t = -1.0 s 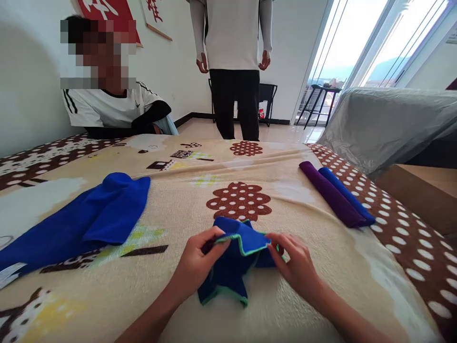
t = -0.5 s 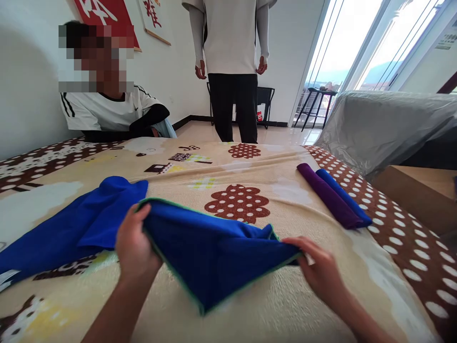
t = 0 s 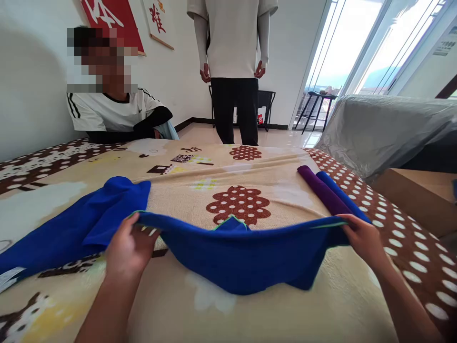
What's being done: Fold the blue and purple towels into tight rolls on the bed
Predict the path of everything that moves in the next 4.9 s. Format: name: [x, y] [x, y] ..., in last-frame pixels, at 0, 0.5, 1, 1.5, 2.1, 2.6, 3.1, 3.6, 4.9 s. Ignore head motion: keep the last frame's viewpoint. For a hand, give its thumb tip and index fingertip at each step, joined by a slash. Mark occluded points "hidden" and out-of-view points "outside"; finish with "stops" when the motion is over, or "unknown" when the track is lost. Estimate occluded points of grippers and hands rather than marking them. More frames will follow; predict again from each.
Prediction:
blue towel with green trim: [241, 255] [245, 161] [243, 234] [245, 244] [240, 245] [244, 243] [241, 239] stops
left hand: [149, 211]/[150, 209] [69, 137]/[92, 132] unknown
right hand: [344, 224]/[339, 219] [399, 144]/[399, 136] [359, 283]/[349, 272] [360, 276]/[350, 263] [291, 195]/[294, 195] [298, 187]/[300, 186] [297, 186]/[296, 184] [247, 197]/[248, 189] [355, 274]/[358, 267]

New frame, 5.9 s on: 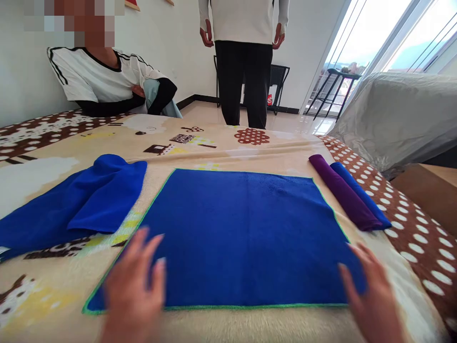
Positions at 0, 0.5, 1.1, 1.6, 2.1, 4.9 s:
blue towel with green trim: [243, 229] [243, 229] [243, 229] [243, 229] [243, 229] [273, 185]
right hand: [340, 274]/[348, 248] [329, 273]/[337, 247] [279, 205]/[279, 193] [253, 199]/[255, 190] [292, 186]/[295, 179] unknown

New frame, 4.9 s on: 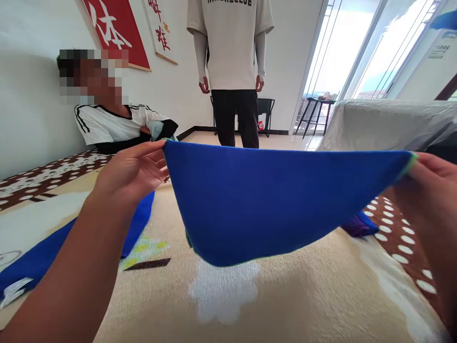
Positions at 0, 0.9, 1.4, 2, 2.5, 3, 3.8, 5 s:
blue towel with green trim: [264, 200] [246, 239] [248, 252] [250, 259] [249, 255] stops
left hand: [169, 145]/[169, 145] [168, 285]/[164, 273] [157, 316]/[153, 304] unknown

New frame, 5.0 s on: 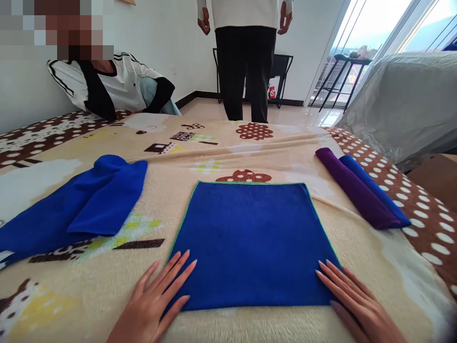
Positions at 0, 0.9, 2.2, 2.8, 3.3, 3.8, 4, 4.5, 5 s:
blue towel with green trim: [253, 240] [252, 235] [252, 231] [252, 234] [252, 234] [252, 232] [251, 234] [252, 234] [252, 244]
left hand: [187, 297]/[196, 267] [150, 296]/[156, 281] [202, 281]/[206, 273] [175, 295]/[183, 270] [160, 290]/[163, 281] [213, 280]/[223, 272] [236, 283]/[243, 277] [162, 291]/[178, 275] [140, 308]/[156, 298]
right hand: [332, 303]/[319, 274] [365, 296]/[353, 282] [307, 280]/[298, 262] [335, 297]/[321, 269] [342, 280]/[338, 274] [295, 289]/[278, 277] [276, 294]/[258, 280] [346, 292]/[332, 270] [360, 300]/[348, 284]

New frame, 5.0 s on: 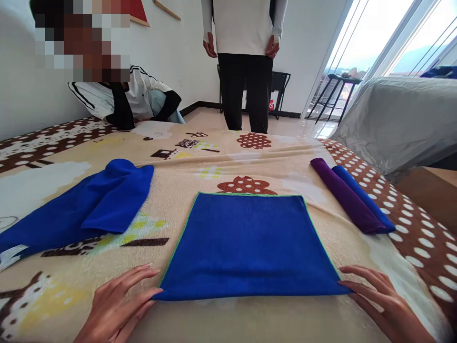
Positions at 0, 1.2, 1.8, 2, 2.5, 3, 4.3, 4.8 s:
left hand: [147, 298]/[163, 289] [245, 285]/[258, 261] [242, 262]/[251, 238] [205, 254]/[207, 230] [171, 296]/[183, 279] [168, 277]/[170, 267] [229, 261]/[240, 237] [209, 241]/[213, 221]
right hand: [349, 297]/[338, 283] [266, 290]/[258, 262] [258, 275]/[254, 245] [291, 263]/[289, 236] [342, 303]/[331, 278] [331, 276]/[321, 264] [266, 269]/[261, 241] [295, 240]/[292, 221]

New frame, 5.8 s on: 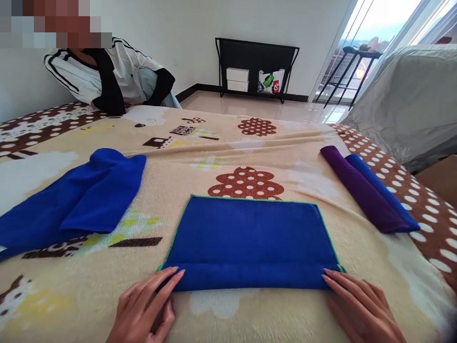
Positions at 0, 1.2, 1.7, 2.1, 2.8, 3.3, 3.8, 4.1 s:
left hand: [169, 301]/[186, 277] [203, 280]/[204, 246] [235, 270]/[237, 239] [240, 265]/[251, 241] [169, 291]/[186, 269] [167, 262]/[182, 254] [242, 258]/[245, 233] [185, 257]/[193, 232]
right hand: [336, 304]/[327, 279] [307, 278]/[306, 245] [284, 272]/[277, 241] [265, 284]/[255, 252] [336, 287]/[325, 261] [333, 266]/[319, 253] [256, 268]/[254, 234] [310, 266]/[308, 234]

